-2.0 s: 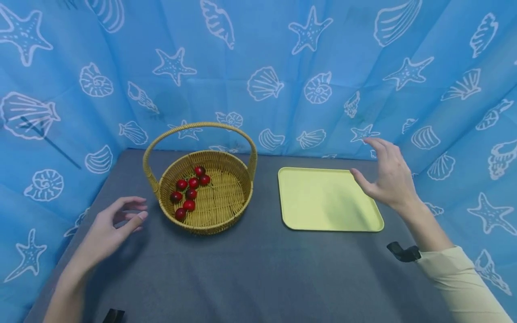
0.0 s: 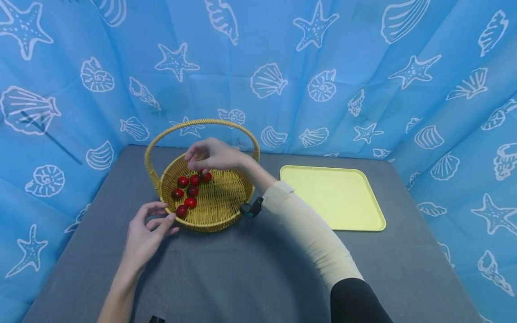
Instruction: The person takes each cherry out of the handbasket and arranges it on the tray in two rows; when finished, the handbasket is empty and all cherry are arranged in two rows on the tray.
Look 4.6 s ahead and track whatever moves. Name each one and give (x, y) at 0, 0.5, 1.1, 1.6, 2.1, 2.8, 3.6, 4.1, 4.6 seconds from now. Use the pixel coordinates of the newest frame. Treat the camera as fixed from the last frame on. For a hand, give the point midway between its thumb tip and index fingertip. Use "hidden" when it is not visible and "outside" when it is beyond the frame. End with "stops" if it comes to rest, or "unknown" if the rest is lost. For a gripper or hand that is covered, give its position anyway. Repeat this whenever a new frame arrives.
red cherry: (206, 178) (206, 178) (207, 179) (204, 180) (197, 174) (216, 183) (276, 167) (293, 161) (301, 164)
right hand: (193, 166) (205, 171) (209, 179) (207, 180) (199, 175) (219, 185) (279, 171) (297, 162) (303, 167)

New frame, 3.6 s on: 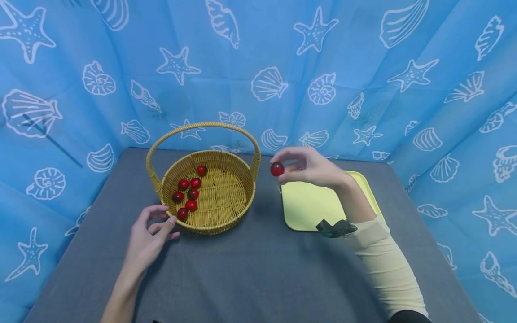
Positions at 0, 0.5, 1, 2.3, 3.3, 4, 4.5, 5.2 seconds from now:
red cherry: (277, 169) (293, 163) (301, 166) (294, 175) stops
right hand: (280, 173) (297, 164) (303, 169) (296, 177) (301, 169) (296, 164) (275, 175) (222, 177)

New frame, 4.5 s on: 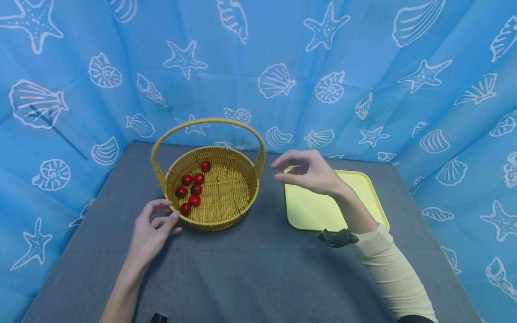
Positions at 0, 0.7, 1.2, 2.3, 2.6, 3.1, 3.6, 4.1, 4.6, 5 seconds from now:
red cherry: (205, 166) (205, 166) (205, 166) (204, 167) (203, 169) (204, 171) (203, 167) (199, 162) (204, 169) (216, 179)
right hand: (280, 174) (226, 174) (204, 158) (207, 165) (207, 169) (208, 171) (205, 168) (201, 164) (207, 172) (218, 182)

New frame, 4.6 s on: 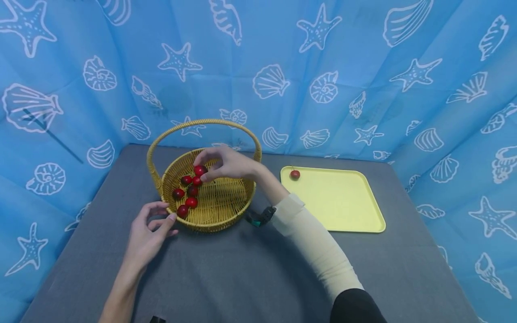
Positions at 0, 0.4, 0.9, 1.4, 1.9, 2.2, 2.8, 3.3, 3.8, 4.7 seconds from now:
red cherry: (200, 170) (212, 179) (246, 176) (287, 169) (315, 162) (321, 162) (318, 169) (315, 174) stops
right hand: (203, 173) (214, 183) (249, 182) (290, 174) (318, 165) (323, 164) (321, 171) (319, 175) (320, 175) (319, 166)

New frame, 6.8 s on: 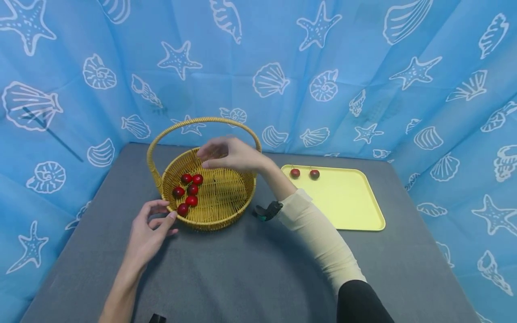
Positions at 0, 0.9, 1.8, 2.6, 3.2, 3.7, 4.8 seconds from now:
red cherry: (197, 179) (197, 179) (199, 181) (195, 175) (197, 173) (210, 179) (297, 159)
right hand: (206, 162) (195, 171) (201, 182) (197, 176) (200, 175) (214, 181) (302, 164)

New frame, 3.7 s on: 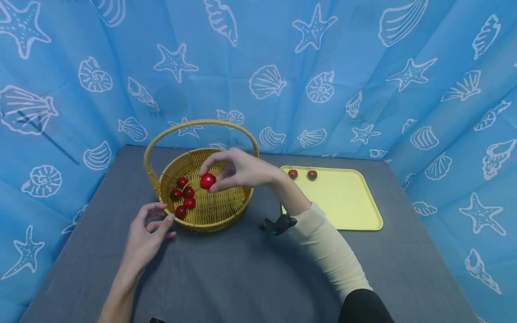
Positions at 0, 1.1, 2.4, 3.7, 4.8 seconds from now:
red cherry: (208, 181) (294, 160) (334, 170) (333, 176) (332, 176)
right hand: (211, 183) (299, 166) (337, 171) (340, 171) (320, 161)

